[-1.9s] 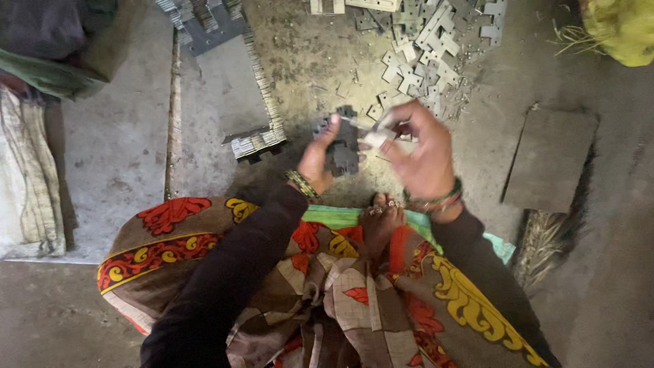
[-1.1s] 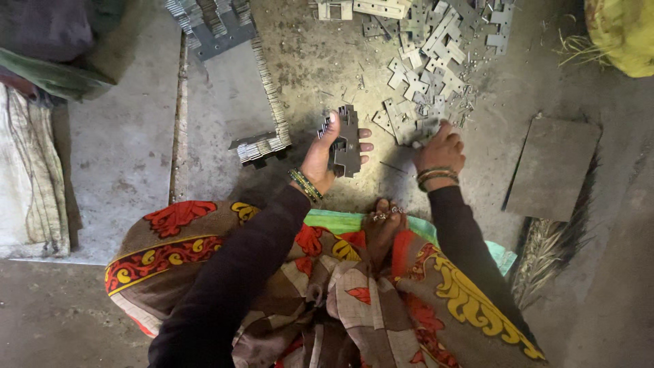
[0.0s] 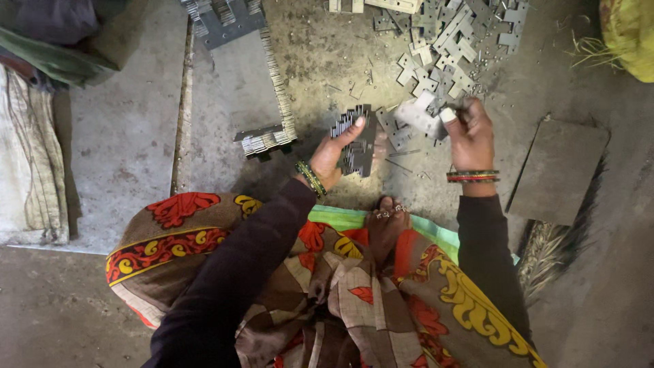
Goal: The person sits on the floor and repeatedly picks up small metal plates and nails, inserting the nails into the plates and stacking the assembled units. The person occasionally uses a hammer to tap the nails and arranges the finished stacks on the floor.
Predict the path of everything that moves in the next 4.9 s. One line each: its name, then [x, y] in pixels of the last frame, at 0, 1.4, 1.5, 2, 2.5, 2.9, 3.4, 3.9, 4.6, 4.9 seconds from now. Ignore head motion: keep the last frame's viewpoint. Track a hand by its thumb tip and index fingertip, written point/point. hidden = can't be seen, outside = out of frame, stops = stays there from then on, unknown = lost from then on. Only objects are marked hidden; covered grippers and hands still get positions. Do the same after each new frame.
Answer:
stack of metal hinge plates: [355, 140] [350, 133] [348, 133] [355, 131] [356, 133] [356, 130] [350, 128] [355, 127] stops
notched metal plate: hidden [400, 128] [401, 136] [443, 113] [372, 132] hidden hidden hidden hidden hidden
notched metal plate: hidden hidden hidden hidden hidden [437, 100] [374, 127] hidden hidden hidden
notched metal plate: [416, 75] [416, 75] [416, 75] [416, 75] [416, 75] [416, 75] [416, 75] [405, 88] [363, 127] hidden
notched metal plate: hidden hidden hidden hidden hidden hidden hidden hidden [426, 94] [381, 106]
left hand: [361, 118]/[381, 126] [341, 108]/[362, 109] [340, 110]/[359, 110] [341, 111]/[363, 109] [352, 113]/[366, 115] [351, 110]/[368, 106] [349, 111]/[359, 106] [346, 109]/[357, 111] [343, 109]/[367, 113] [340, 109]/[357, 112]
right hand: [445, 116]/[452, 110] [418, 124]/[405, 104] [419, 124]/[403, 105] [431, 135]/[460, 111] [414, 127]/[422, 109] [434, 111]/[452, 101] [410, 107]/[412, 98] [426, 102]/[426, 90] [437, 102]/[441, 87] [446, 72]/[456, 35]

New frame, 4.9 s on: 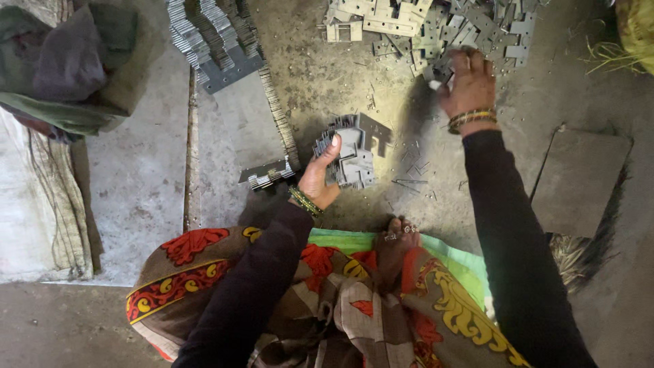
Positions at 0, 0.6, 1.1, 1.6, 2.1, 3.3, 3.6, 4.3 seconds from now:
stack of metal hinge plates: [349, 153] [351, 163] [344, 164] [336, 154] [340, 160] [349, 151] [351, 162] [350, 159]
left hand: [334, 140]/[353, 139] [345, 149]/[360, 148] [325, 145]/[357, 140] [336, 145]/[337, 136] [334, 150]/[351, 140] [324, 137]/[344, 133] [316, 145]/[354, 147] [327, 142]/[361, 141]
right hand: [442, 92]/[448, 58] [386, 164]/[382, 156] [451, 161]/[473, 138] [377, 164]/[382, 160] [424, 140]/[408, 125] [430, 99]/[425, 92] [533, 25]/[539, 42] [379, 203]/[376, 190]

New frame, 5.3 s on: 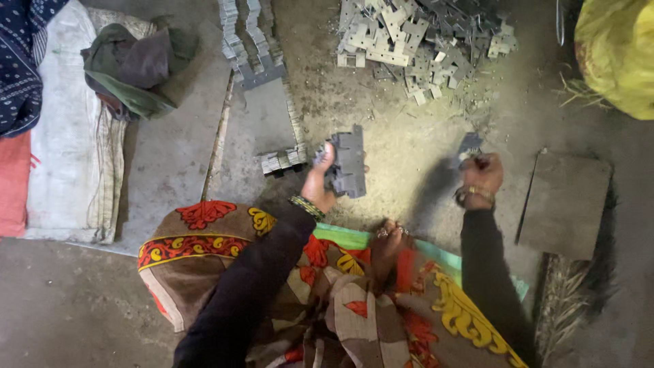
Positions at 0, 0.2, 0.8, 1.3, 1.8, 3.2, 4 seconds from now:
stack of metal hinge plates: [346, 163] [363, 163] [366, 176] [370, 179] [367, 170] [228, 63] [249, 75]
notched metal plate: [469, 146] [401, 153] hidden hidden hidden hidden hidden
left hand: [327, 145]/[352, 143] [353, 148]/[361, 152] [356, 205]/[340, 150] [361, 205]/[358, 150] [355, 189]/[352, 149] [182, 22]/[158, 3] [252, 104]/[213, 35]
right hand: [466, 157]/[473, 157] [406, 169]/[410, 162] [373, 195]/[380, 164] [370, 197]/[394, 165] [370, 190]/[386, 149] [259, 17]/[267, 2] [335, 133]/[339, 106]

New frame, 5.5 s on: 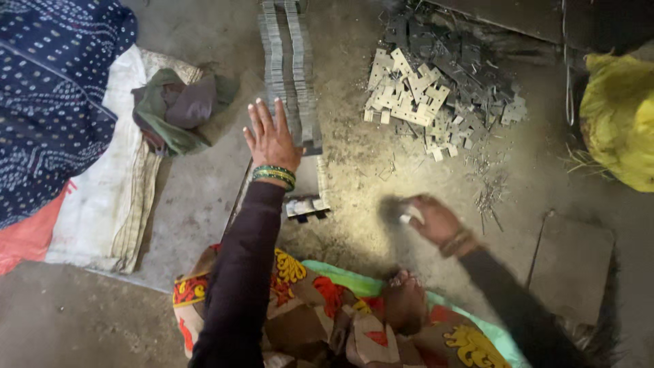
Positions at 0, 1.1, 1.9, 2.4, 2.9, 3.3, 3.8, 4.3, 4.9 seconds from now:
pile of loose metal plates: [439, 87] [422, 104] [429, 96] [437, 102] [431, 132] [436, 133] [420, 145] stops
left hand: [302, 148]/[277, 98] [300, 112]/[298, 83] [309, 109]/[310, 85] [316, 114]/[319, 92] [316, 118]/[321, 100] [319, 116]/[329, 101] [348, 152]/[359, 134] [341, 196]/[363, 198] [343, 189]/[354, 187]
right hand: [407, 218]/[403, 200] [401, 55]/[411, 62] [390, 91]/[376, 78] [397, 96]/[388, 84] [499, 112]/[505, 116] [466, 103]/[463, 98] [424, 183]/[413, 168] [400, 201]/[394, 179] [364, 200]/[366, 185]

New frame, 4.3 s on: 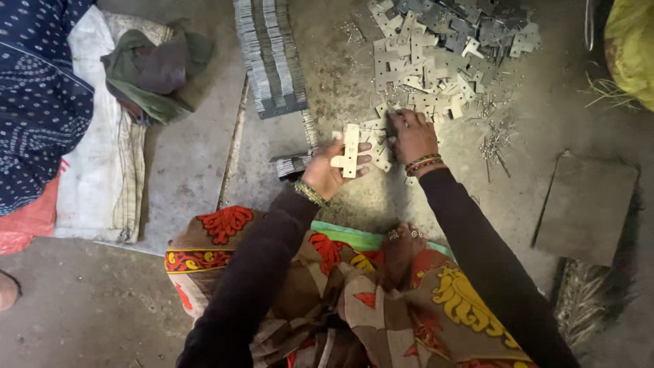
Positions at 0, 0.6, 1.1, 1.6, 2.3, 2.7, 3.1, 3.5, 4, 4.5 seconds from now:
stack of metal hinge plates: [348, 151] [341, 142] [354, 146] [346, 155] [342, 162] [343, 163] [341, 158] [351, 173] [362, 166] [346, 158]
notched metal plate: hidden hidden [448, 157] [439, 127] hidden hidden hidden hidden hidden hidden
notched metal plate: hidden hidden hidden hidden hidden hidden [393, 162] [377, 146] [364, 164] hidden
left hand: [336, 133]/[360, 135] [338, 127]/[350, 125] [355, 127]/[368, 129] [349, 135]/[362, 137] [347, 137]/[359, 145] [344, 135]/[358, 144] [345, 134]/[353, 147] [341, 133]/[358, 150] [354, 139]/[373, 156] [340, 129]/[366, 144]
right hand: [400, 138]/[393, 114] [363, 141]/[363, 125] [489, 142]/[500, 137] [459, 133]/[462, 120] [416, 159]/[431, 142] [381, 172]/[381, 148] [393, 166]/[401, 168] [384, 157]/[398, 142] [382, 135]/[371, 116] [397, 123]/[395, 119]

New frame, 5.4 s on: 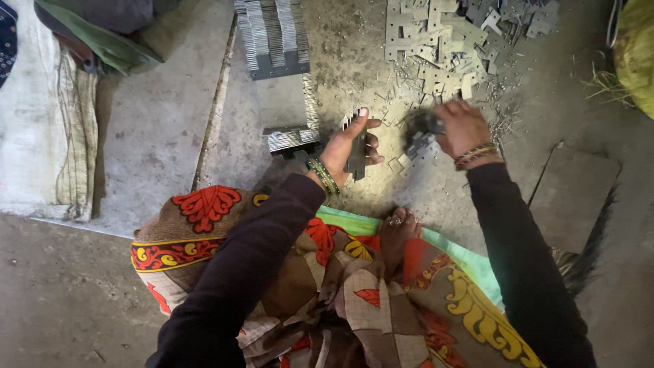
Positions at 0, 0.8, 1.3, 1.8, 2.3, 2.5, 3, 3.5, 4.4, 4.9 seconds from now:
stack of metal hinge plates: [357, 145] [359, 158] [372, 172] [375, 163] [369, 158] [365, 155] [359, 149] [367, 144] [364, 139] [364, 136]
notched metal plate: [422, 127] [417, 166] hidden hidden hidden hidden hidden hidden hidden hidden
notched metal plate: hidden hidden hidden hidden [446, 127] [424, 133] [426, 138] hidden hidden hidden
left hand: [363, 112]/[380, 125] [374, 130]/[379, 148] [386, 142]/[397, 167] [379, 131]/[397, 155] [375, 128]/[388, 142] [373, 124]/[387, 140] [367, 120]/[376, 133] [368, 115]/[387, 126] [370, 113]/[381, 124] [366, 109]/[380, 116]
right hand: [437, 140]/[432, 108] [440, 172]/[442, 156] [437, 153]/[453, 141] [443, 123]/[455, 103] [437, 137]/[458, 118] [432, 155]/[446, 141] [428, 154]/[438, 134] [442, 98]/[447, 68] [444, 116]/[449, 104] [405, 51]/[419, 6]

